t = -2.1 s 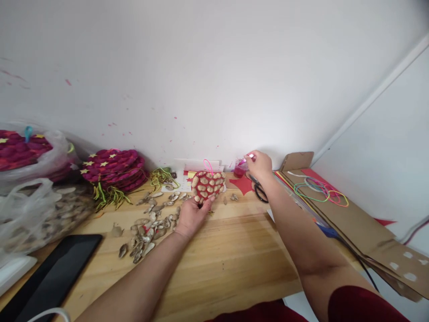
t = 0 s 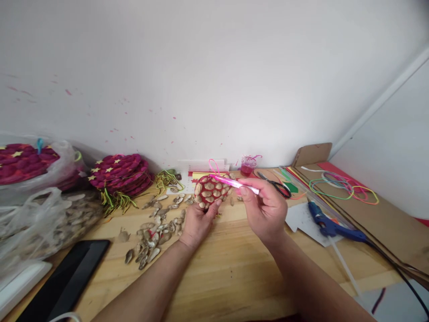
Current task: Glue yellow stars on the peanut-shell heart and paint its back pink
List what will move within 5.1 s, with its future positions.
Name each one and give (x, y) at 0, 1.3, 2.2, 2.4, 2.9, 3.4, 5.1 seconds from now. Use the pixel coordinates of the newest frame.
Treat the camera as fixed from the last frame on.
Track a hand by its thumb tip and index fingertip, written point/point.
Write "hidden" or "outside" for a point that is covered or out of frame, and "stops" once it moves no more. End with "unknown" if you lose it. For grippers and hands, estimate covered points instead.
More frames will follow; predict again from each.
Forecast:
left hand: (220, 201)/(215, 215) (218, 201)/(220, 197) (222, 203)/(216, 218) (223, 203)/(217, 218) (223, 204)/(217, 218) (223, 205)/(216, 220) (220, 203)/(216, 216)

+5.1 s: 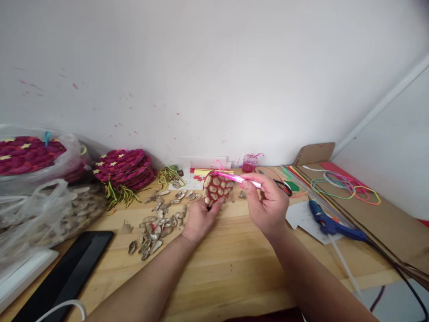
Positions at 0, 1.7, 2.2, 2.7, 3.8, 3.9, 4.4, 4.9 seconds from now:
right hand: (245, 182)/(242, 178) (246, 175)/(243, 174) (246, 177)/(243, 175) (245, 178)/(242, 175) (249, 176)/(245, 174) (248, 176)/(245, 174) (250, 174)/(247, 172) (247, 179)/(244, 177)

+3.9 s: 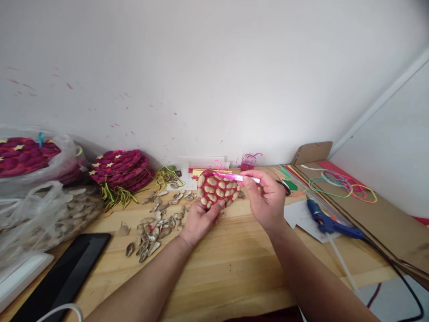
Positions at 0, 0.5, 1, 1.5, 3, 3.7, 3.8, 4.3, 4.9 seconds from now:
pink-stained white paintbrush: (237, 177) (241, 175) (238, 179) (243, 176) (246, 175) stops
left hand: (225, 201)/(218, 215) (226, 201)/(219, 215) (219, 199)/(215, 210) stops
right hand: (246, 176)/(242, 173) (248, 173)/(244, 172) (245, 179)/(242, 176) (249, 174)/(247, 172) (254, 172)/(251, 173) stops

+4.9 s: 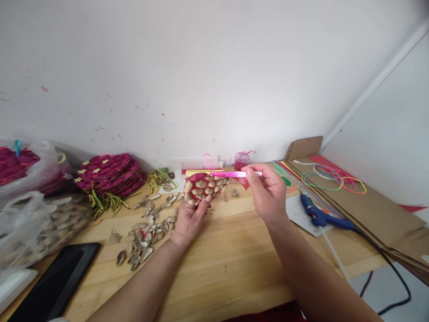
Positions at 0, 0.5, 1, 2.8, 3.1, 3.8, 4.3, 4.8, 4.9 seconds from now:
left hand: (212, 196)/(209, 210) (211, 197)/(207, 210) (211, 197)/(206, 210) (209, 195)/(206, 204) (207, 194)/(206, 203) (206, 194)/(206, 205) (207, 194)/(208, 198) (209, 197)/(206, 211) (208, 197)/(206, 212)
right hand: (246, 169)/(243, 171) (248, 169)/(244, 171) (248, 170)/(244, 172) (248, 173)/(243, 174) (247, 173)/(242, 175) (245, 179)/(240, 177) (245, 181)/(240, 179) (244, 170)/(240, 172) (244, 169)/(241, 172)

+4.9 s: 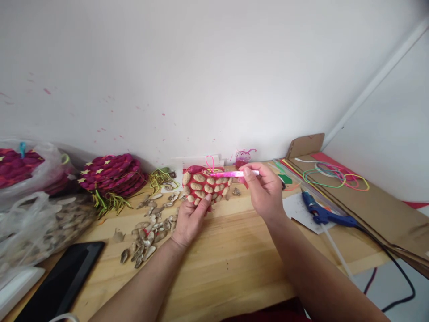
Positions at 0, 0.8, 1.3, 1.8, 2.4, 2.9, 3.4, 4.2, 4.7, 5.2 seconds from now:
red peanut-shell heart: (205, 184) (212, 190) (211, 190) (209, 189) (205, 186) (197, 181) (180, 178) (199, 182) (215, 191) (213, 191)
left hand: (210, 196)/(208, 211) (211, 200)/(205, 214) (212, 200)/(203, 215) (212, 199)/(206, 211) (209, 195)/(203, 212) (203, 188)/(201, 203) (190, 179)/(194, 185) (206, 189)/(208, 199) (216, 199)/(212, 205) (210, 194)/(211, 197)
right hand: (244, 168)/(241, 170) (246, 164)/(244, 170) (247, 168)/(244, 172) (246, 170)/(244, 173) (254, 164)/(250, 169) (250, 164)/(248, 169) (245, 169)/(243, 175) (244, 166)/(242, 169) (248, 164)/(246, 168) (248, 165)/(245, 169)

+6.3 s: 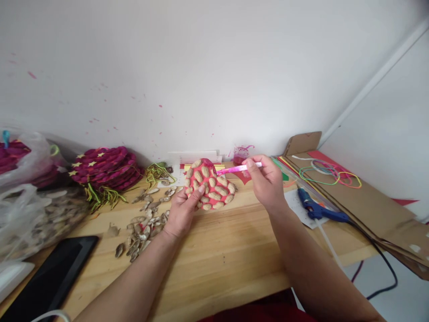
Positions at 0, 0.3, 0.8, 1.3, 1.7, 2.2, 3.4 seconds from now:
pink-stained white paintbrush: (240, 168) (241, 168) (243, 168) (241, 169) (237, 173) (236, 172) (234, 175)
right hand: (247, 159)/(245, 165) (247, 158)/(244, 164) (249, 159)/(246, 165) (248, 162)/(245, 167) (242, 168)/(240, 172) (238, 167)/(236, 169) (236, 171)/(234, 174)

